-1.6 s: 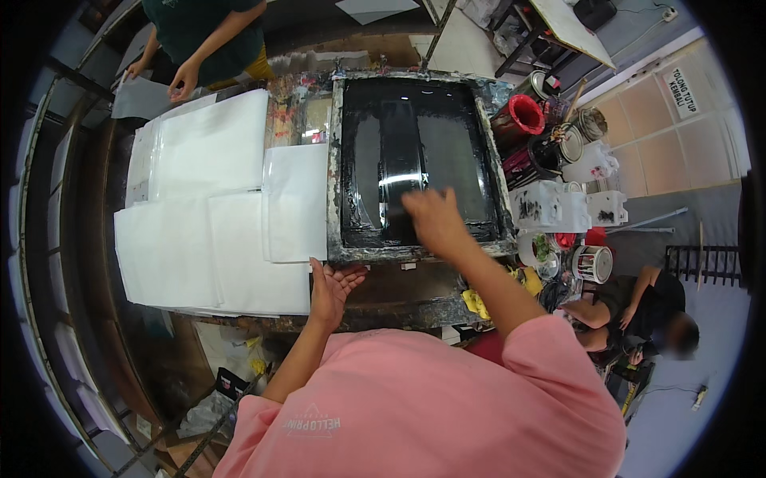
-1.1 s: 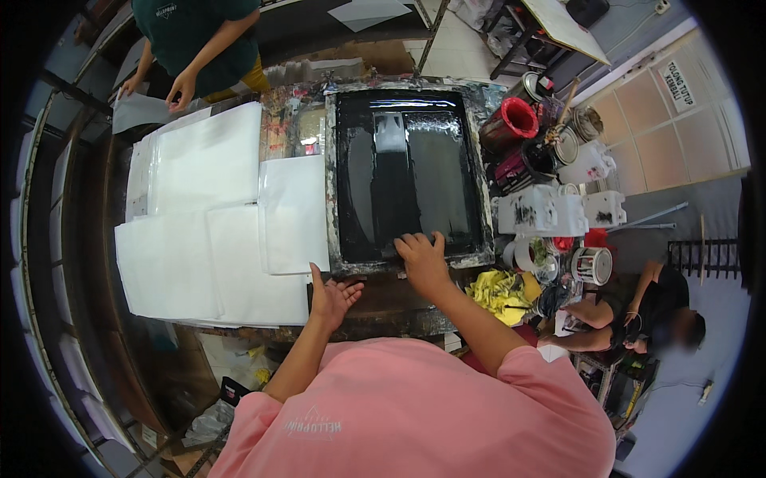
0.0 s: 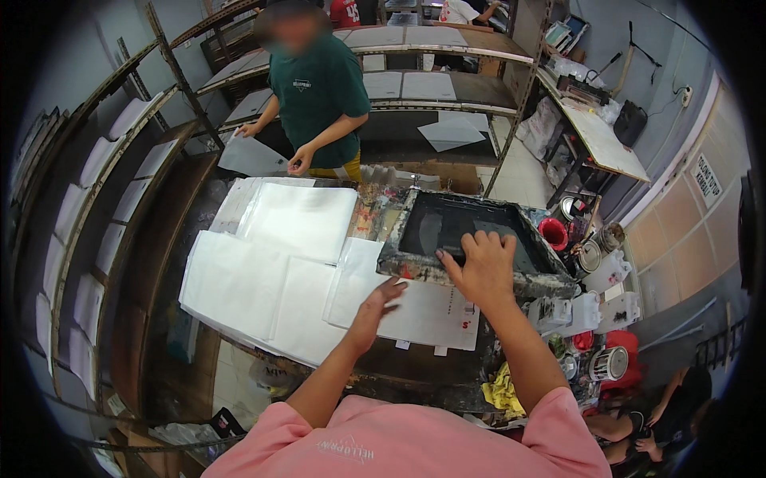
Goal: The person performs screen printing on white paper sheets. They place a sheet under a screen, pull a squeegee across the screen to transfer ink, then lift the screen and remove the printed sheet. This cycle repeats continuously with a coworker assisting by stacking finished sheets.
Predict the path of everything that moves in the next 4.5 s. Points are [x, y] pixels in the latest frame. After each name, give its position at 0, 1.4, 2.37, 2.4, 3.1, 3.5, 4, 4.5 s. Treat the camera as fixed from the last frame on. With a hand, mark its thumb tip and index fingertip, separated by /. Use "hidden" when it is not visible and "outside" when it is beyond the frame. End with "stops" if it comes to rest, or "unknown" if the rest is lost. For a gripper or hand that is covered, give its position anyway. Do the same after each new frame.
ink-stained screen printing frame: [473, 243] [498, 236] [487, 238] [492, 239] [458, 273] [457, 269] [457, 269] [475, 230]
small black squeegee: [467, 255] [473, 210] [465, 205] [465, 204] [452, 326] [449, 284] [453, 325] [469, 234]
white paper sheet: [401, 299] [407, 293] [230, 153] stops
white paper sheet: [309, 311] [309, 311] [409, 298] [408, 299] [363, 286] stops
left hand: [382, 300]/[393, 289] [390, 305]/[364, 285] [430, 344]/[431, 324] [429, 344]/[430, 322] [360, 322]/[390, 340] [364, 329]/[390, 350] [364, 322]/[392, 340] [390, 330]/[366, 304]
right hand: [445, 258]/[469, 253] [448, 212]/[472, 203] [439, 207]/[468, 203] [439, 207]/[469, 202] [450, 335]/[446, 319] [451, 290]/[446, 276] [442, 331]/[449, 317] [446, 233]/[473, 230]

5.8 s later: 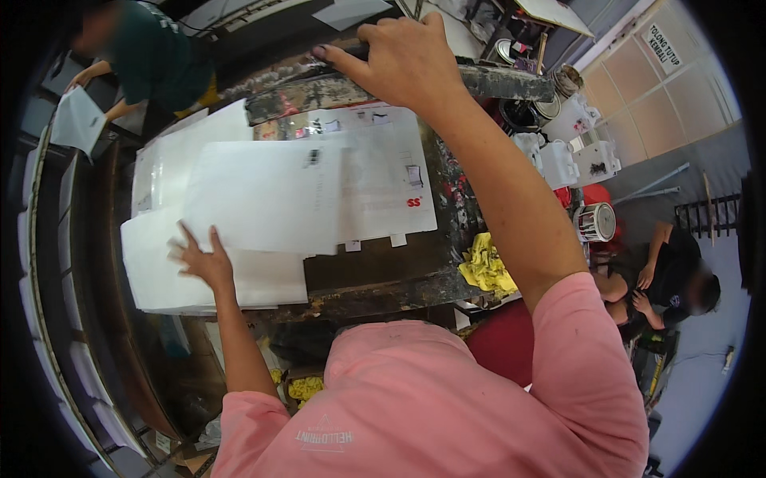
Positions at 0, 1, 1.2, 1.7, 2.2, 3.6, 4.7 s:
ink-stained screen printing frame: [395, 86] [365, 84] [378, 76] [388, 148] [390, 149] [357, 64] [379, 73]
small black squeegee: [365, 50] [365, 45] [374, 42] [397, 193] [378, 144] [361, 34] [355, 44]
white paper sheet: [245, 277] [346, 178] [342, 181] [289, 195] [289, 195] [327, 171] [241, 187]
white paper sheet: hidden hidden hidden hidden hidden [235, 249] [352, 193]
left hand: [228, 223]/[199, 213] [393, 235]/[388, 211] [391, 225]/[380, 198] [289, 236]/[334, 241] [309, 239]/[347, 250] [309, 204]/[274, 190] [380, 232]/[374, 209]
right hand: [323, 59]/[373, 48] [347, 41]/[368, 31] [343, 49]/[378, 27] [400, 204]/[390, 187] [384, 151]/[375, 139] [331, 40]/[369, 26] [316, 50]/[363, 33]

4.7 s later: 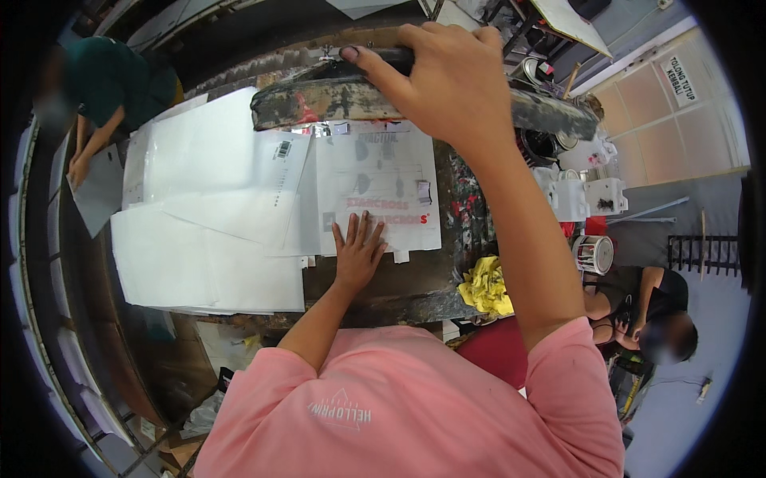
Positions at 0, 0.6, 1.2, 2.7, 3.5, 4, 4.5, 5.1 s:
ink-stained screen printing frame: [419, 100] [403, 160] [399, 158] [403, 73] [410, 125] [373, 104] [380, 94] [376, 95]
small black squeegee: [395, 60] [404, 228] [388, 133] [411, 49] [422, 101] [449, 116] [462, 118] [463, 119]
white paper sheet: [353, 195] [306, 211] [306, 211] [271, 193] [272, 121] stops
left hand: [382, 244]/[378, 220] [297, 245]/[337, 251] [310, 248]/[339, 261] [193, 226]/[176, 211] [235, 276]/[205, 263] [140, 252]/[128, 252] [136, 250]/[131, 248] [141, 251]/[134, 247]
right hand: [351, 63]/[403, 45] [403, 242]/[395, 219] [391, 150]/[386, 134] [379, 43]/[421, 42] [398, 97]/[426, 83] [440, 112]/[451, 96] [449, 114]/[464, 100] [447, 117]/[464, 104]

